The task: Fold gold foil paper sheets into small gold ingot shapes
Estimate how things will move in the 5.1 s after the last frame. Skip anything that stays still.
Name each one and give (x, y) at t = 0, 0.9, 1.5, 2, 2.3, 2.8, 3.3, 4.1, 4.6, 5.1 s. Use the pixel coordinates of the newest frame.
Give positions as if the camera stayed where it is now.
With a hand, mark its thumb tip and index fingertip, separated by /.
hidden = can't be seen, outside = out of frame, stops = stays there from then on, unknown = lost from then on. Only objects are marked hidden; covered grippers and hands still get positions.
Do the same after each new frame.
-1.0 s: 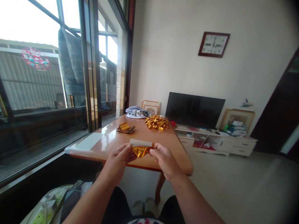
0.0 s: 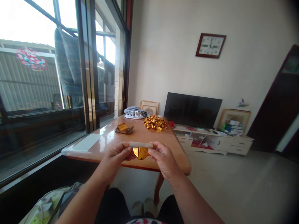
folded gold foil paper sheet: (141, 151) (140, 156) (140, 156) (140, 157) (139, 156) (139, 156) (138, 157) (134, 160) (138, 160) (139, 159)
left hand: (133, 149)/(135, 148) (131, 151)/(133, 152) (134, 153)/(134, 151) (136, 155)/(134, 146) (135, 154)/(134, 146) (140, 157)/(140, 159) (140, 158)/(141, 159) (136, 158)/(136, 158) (135, 156)/(136, 158) (136, 156)/(137, 155)
right hand: (149, 150)/(148, 147) (150, 156)/(147, 154) (150, 156)/(146, 156) (148, 155)/(144, 157) (147, 157)/(145, 157) (145, 159)/(142, 159) (145, 158)/(144, 163) (142, 161)/(141, 165) (145, 161)/(145, 165) (146, 162)/(146, 166)

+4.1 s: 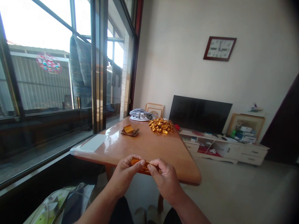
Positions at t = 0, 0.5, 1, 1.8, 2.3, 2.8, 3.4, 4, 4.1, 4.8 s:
folded gold foil paper sheet: (143, 165) (146, 165) (147, 164) (147, 164) (149, 164) (150, 166) (153, 171) (154, 168) stops
left hand: (144, 163)/(144, 162) (143, 161)/(144, 163) (144, 161)/(145, 160) (141, 157)/(148, 155) (149, 162)/(148, 160) (146, 159)/(150, 161) (155, 166)/(154, 171) (151, 163)/(149, 169) stops
right hand: (151, 167)/(149, 171) (154, 167)/(153, 171) (155, 168)/(154, 172) (157, 167)/(156, 172) (157, 167)/(156, 173) (159, 167)/(158, 173) (157, 168)/(158, 172) (162, 163)/(158, 167) (162, 162)/(157, 166) (158, 163)/(156, 167)

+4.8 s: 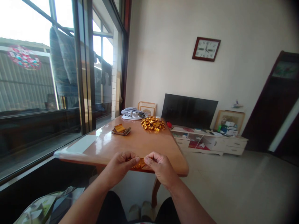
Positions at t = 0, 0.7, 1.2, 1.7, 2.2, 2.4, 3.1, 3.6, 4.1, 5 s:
folded gold foil paper sheet: (141, 164) (140, 163) (143, 161) (143, 161) (142, 164) (142, 164) (148, 169) stops
left hand: (141, 159)/(138, 165) (135, 157)/(136, 148) (137, 155)/(135, 159) (138, 155)/(137, 161) (139, 154)/(138, 160) (140, 154)/(138, 162) (143, 154)/(144, 163) stops
right hand: (146, 159)/(145, 163) (151, 160)/(150, 164) (152, 157)/(150, 162) (153, 159)/(151, 161) (148, 164)/(146, 168) (149, 164)/(147, 169) (150, 162)/(148, 164) (150, 164)/(148, 165) (149, 165)/(148, 166) (149, 160)/(148, 164)

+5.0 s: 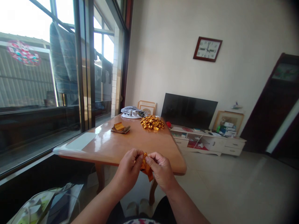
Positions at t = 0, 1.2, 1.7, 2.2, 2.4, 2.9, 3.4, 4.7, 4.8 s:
folded gold foil paper sheet: (146, 167) (139, 167) (138, 172) (139, 173) (139, 172) (142, 165) (144, 156) (138, 159) (139, 162)
left hand: (144, 156)/(143, 159) (138, 155)/(138, 160) (139, 158)/(136, 164) (135, 153)/(136, 163) (140, 158)/(138, 165) (141, 153)/(142, 160) (144, 149)/(144, 156) (137, 148)/(138, 148) (141, 155)/(141, 157)
right hand: (147, 158)/(147, 161) (140, 159)/(140, 164) (138, 162)/(138, 168) (139, 163)/(139, 169) (139, 162)/(139, 168) (145, 157)/(144, 166) (149, 154)/(147, 162) (147, 155)/(148, 162) (145, 157)/(146, 162)

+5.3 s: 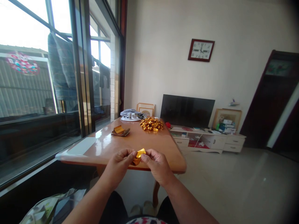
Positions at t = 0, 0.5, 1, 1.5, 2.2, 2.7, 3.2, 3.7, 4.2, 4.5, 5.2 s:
folded gold foil paper sheet: (139, 156) (139, 160) (129, 163) (137, 156) (140, 156) (141, 158) (141, 161) (141, 164) (140, 162) (141, 162) (140, 173)
left hand: (138, 154)/(138, 159) (139, 156)/(138, 160) (131, 155)/(132, 160) (137, 153)/(138, 154) (140, 156)/(139, 155) (139, 156)/(140, 158) (141, 157)/(141, 160) (142, 158)/(141, 163) (141, 157)/(141, 162) (141, 156)/(141, 161) (148, 162)/(144, 169)
right hand: (143, 156)/(142, 158) (143, 157)/(143, 160) (144, 157)/(141, 158) (143, 159)/(139, 155) (145, 155)/(143, 151) (144, 154)/(144, 155) (145, 155)/(145, 158) (145, 155)/(146, 159) (148, 153)/(146, 159) (144, 158)/(145, 162) (145, 157)/(150, 165)

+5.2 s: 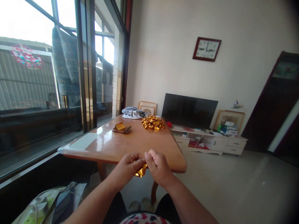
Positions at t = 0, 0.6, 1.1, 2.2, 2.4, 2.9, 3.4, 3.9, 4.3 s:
folded gold foil paper sheet: (141, 170) (138, 162) (143, 145) (146, 138) (146, 135) stops
left hand: (149, 160)/(145, 166) (146, 153)/(141, 159) (146, 141)/(144, 146) (149, 134)/(147, 138) stops
right hand: (146, 154)/(150, 163) (145, 151)/(148, 159) (148, 138)/(150, 144) (149, 133)/(150, 137) (151, 132)/(151, 136) stops

